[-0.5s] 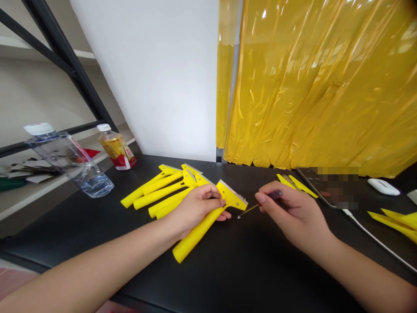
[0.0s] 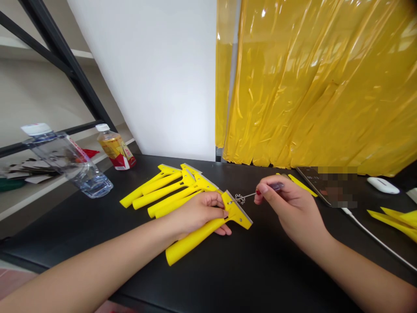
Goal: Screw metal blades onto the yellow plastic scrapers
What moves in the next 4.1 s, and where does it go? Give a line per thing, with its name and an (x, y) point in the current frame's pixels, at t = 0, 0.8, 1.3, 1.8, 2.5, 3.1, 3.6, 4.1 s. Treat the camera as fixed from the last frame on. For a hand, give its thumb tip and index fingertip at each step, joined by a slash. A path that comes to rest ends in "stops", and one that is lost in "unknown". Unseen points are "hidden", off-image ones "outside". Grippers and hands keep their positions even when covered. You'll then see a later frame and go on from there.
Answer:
yellow scraper with blade: (207, 230) (208, 230) (208, 230) (208, 229) (208, 231) (200, 225) (200, 223) (200, 221)
small screwdriver: (261, 192) (260, 193) (260, 193) (261, 194) (260, 201) (247, 204) stops
small metal screw: (230, 203) (230, 203) (230, 203) (231, 202) (230, 204) (221, 194) (220, 192) (219, 188)
left hand: (235, 215)/(230, 212) (234, 215)/(231, 212) (233, 215)/(230, 212) (232, 215)/(229, 212) (232, 207)/(228, 208) (229, 197)/(221, 201) (225, 195)/(218, 199) (225, 192)/(218, 195)
right hand: (260, 187)/(260, 192) (260, 189)/(259, 192) (260, 188)/(259, 192) (260, 189)/(259, 193) (255, 201)/(256, 203) (249, 210)/(256, 216) (251, 209)/(256, 211) (252, 207)/(255, 208)

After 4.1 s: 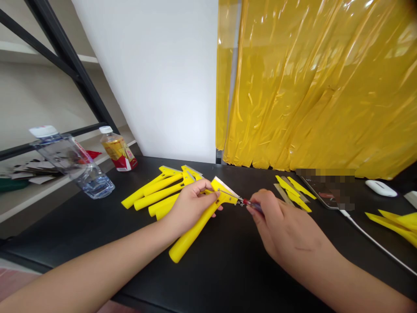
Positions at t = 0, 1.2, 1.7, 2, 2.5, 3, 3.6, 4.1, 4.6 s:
yellow scraper with blade: (201, 222) (201, 224) (201, 224) (200, 224) (200, 224) (193, 203) (163, 184) (162, 194) (161, 204)
small screwdriver: (246, 203) (247, 203) (247, 203) (249, 204) (249, 204) (285, 170) (311, 170) hidden hidden
small metal screw: (219, 190) (221, 192) (221, 192) (220, 191) (219, 191) (209, 180) hidden hidden hidden
left hand: (225, 194)/(218, 196) (226, 196)/(219, 198) (225, 195)/(220, 197) (225, 195)/(220, 196) (223, 195)/(219, 195) (215, 181)/(211, 182) (180, 167)/(177, 161) (185, 166)/(177, 157) (211, 178)/(217, 162)
right hand: (251, 208)/(255, 209) (250, 210)/(254, 211) (250, 211)/(254, 212) (249, 211)/(259, 221) (248, 207)/(258, 221) (296, 167)/(291, 190) (299, 162)/(290, 154) (376, 161)/(365, 158) outside

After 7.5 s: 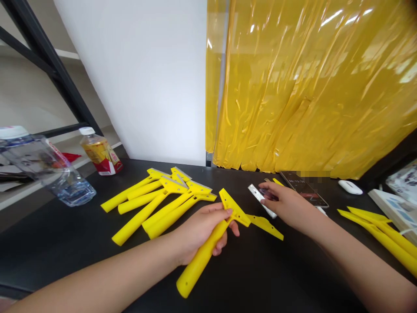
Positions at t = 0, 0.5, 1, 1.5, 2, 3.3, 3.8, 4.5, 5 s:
small screwdriver: (268, 194) (259, 204) (256, 209) (270, 205) (271, 204) (248, 208) (251, 211) (256, 217) (265, 202)
yellow scraper handle: (211, 243) (213, 248) (211, 253) (209, 249) (208, 249) (211, 258) (210, 249) (202, 228) (211, 237)
yellow plastic clamp plate: (265, 225) (265, 225) (265, 225) (265, 225) (264, 211) (239, 220) (240, 211) (246, 220) (253, 208)
metal scraper blade: (262, 201) (248, 212) (243, 214) (237, 214) (238, 214) (241, 212) (241, 208) (242, 211) (240, 195)
left hand: (236, 209)/(234, 219) (241, 215)/(241, 224) (242, 215)/(241, 227) (236, 208)/(236, 225) (237, 208)/(237, 226) (246, 223)/(239, 228) (241, 219)/(234, 226) (225, 227)/(233, 216) (239, 205)/(235, 213)
right hand: (263, 200)/(260, 197) (244, 206)/(259, 216) (239, 211)/(254, 225) (260, 212)/(264, 211) (256, 213)/(271, 217) (235, 217)/(246, 222) (252, 196)/(255, 210) (238, 223)/(250, 237) (250, 208)/(261, 218)

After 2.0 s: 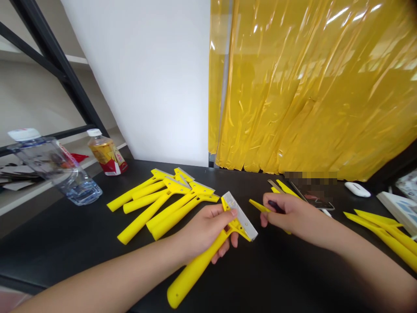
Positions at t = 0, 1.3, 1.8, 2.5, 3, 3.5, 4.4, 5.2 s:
small screwdriver: (274, 205) (251, 209) (254, 213) (260, 219) (268, 204) (252, 222) (245, 222) (258, 222)
yellow scraper handle: (211, 250) (214, 258) (213, 249) (205, 229) (214, 238) (205, 224) (206, 231) (208, 236)
yellow plastic clamp plate: (267, 213) (242, 222) (243, 213) (249, 222) (256, 210) (222, 191) (224, 198) (225, 200)
metal scraper blade: (240, 216) (244, 213) (248, 209) (250, 216) (251, 199) (223, 184) (227, 190) (229, 192)
left hand: (239, 210)/(240, 227) (249, 225)/(242, 229) (244, 221)/(237, 228) (228, 228)/(236, 218) (242, 206)/(238, 214) (224, 191)/(224, 204) (229, 197)/(229, 211) (233, 202)/(233, 216)
right hand: (260, 215)/(274, 218) (237, 218)/(249, 223) (255, 197)/(258, 212) (241, 225)/(253, 239) (253, 209)/(264, 219) (252, 221)/(234, 208) (247, 222)/(243, 223) (257, 202)/(258, 219)

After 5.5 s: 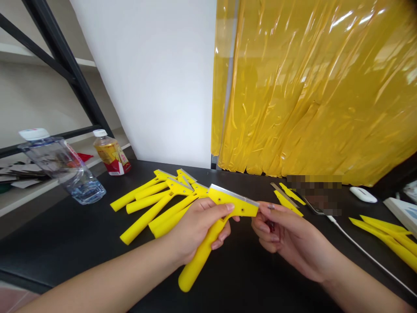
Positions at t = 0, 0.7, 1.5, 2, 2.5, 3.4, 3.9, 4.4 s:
small screwdriver: (270, 225) (265, 205) (264, 206) (271, 203) (272, 202) (272, 209) (268, 215) (265, 218)
yellow scraper handle: (210, 237) (209, 233) (207, 236) (206, 237) (206, 236) (207, 245) (208, 243) (206, 241)
yellow plastic clamp plate: (233, 203) (228, 197) (226, 200) (226, 200) (223, 199) (227, 206) stops
metal scraper blade: (235, 195) (229, 190) (228, 193) (228, 194) (225, 193) (229, 200) (231, 200) (228, 197)
small metal screw: hidden hidden hidden (245, 215) (247, 211) (236, 212) stops
left hand: (234, 203)/(237, 221) (229, 199)/(227, 214) (230, 203)/(225, 213) (230, 204)/(225, 213) (228, 203)/(223, 212) (232, 210)/(227, 216) (234, 208)/(227, 223) (231, 206)/(225, 220)
right hand: (261, 207)/(257, 219) (258, 198)/(261, 207) (256, 201)/(256, 206) (259, 200)/(261, 205) (268, 196)/(271, 203) (272, 206)/(272, 211) (266, 217)/(267, 212) (266, 223)/(266, 217)

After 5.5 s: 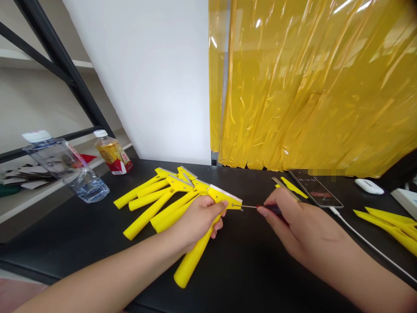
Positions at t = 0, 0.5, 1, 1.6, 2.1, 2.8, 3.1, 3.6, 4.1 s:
small screwdriver: (263, 208) (264, 207) (262, 211) (261, 208) (260, 210) (273, 204) (256, 216) (253, 219) hidden
yellow scraper handle: (205, 236) (205, 237) (204, 237) (204, 237) (203, 235) (206, 221) (210, 218) (214, 226) (224, 256)
yellow plastic clamp plate: (225, 199) (226, 200) (225, 200) (225, 200) (224, 198) (220, 188) (225, 187) (235, 196) (258, 241)
metal scraper blade: (226, 192) (227, 194) (227, 193) (227, 194) (226, 192) (221, 182) (226, 179) (238, 188) (266, 235)
small metal screw: (233, 205) (234, 206) (233, 206) (232, 207) (231, 205) (228, 191) (233, 189) (243, 201) (264, 256)
left hand: (229, 201)/(223, 214) (230, 203)/(223, 215) (230, 202)/(223, 215) (230, 204)/(224, 218) (230, 201)/(222, 215) (219, 190)/(219, 196) (223, 186)/(222, 195) (230, 193)/(232, 205) (254, 244)/(251, 259)
right hand: (263, 211)/(267, 208) (266, 211)/(270, 206) (264, 214)/(269, 215) (264, 214)/(268, 210) (261, 214)/(272, 221) (267, 204)/(255, 199) (247, 213)/(240, 215) (244, 216)/(237, 216) unknown

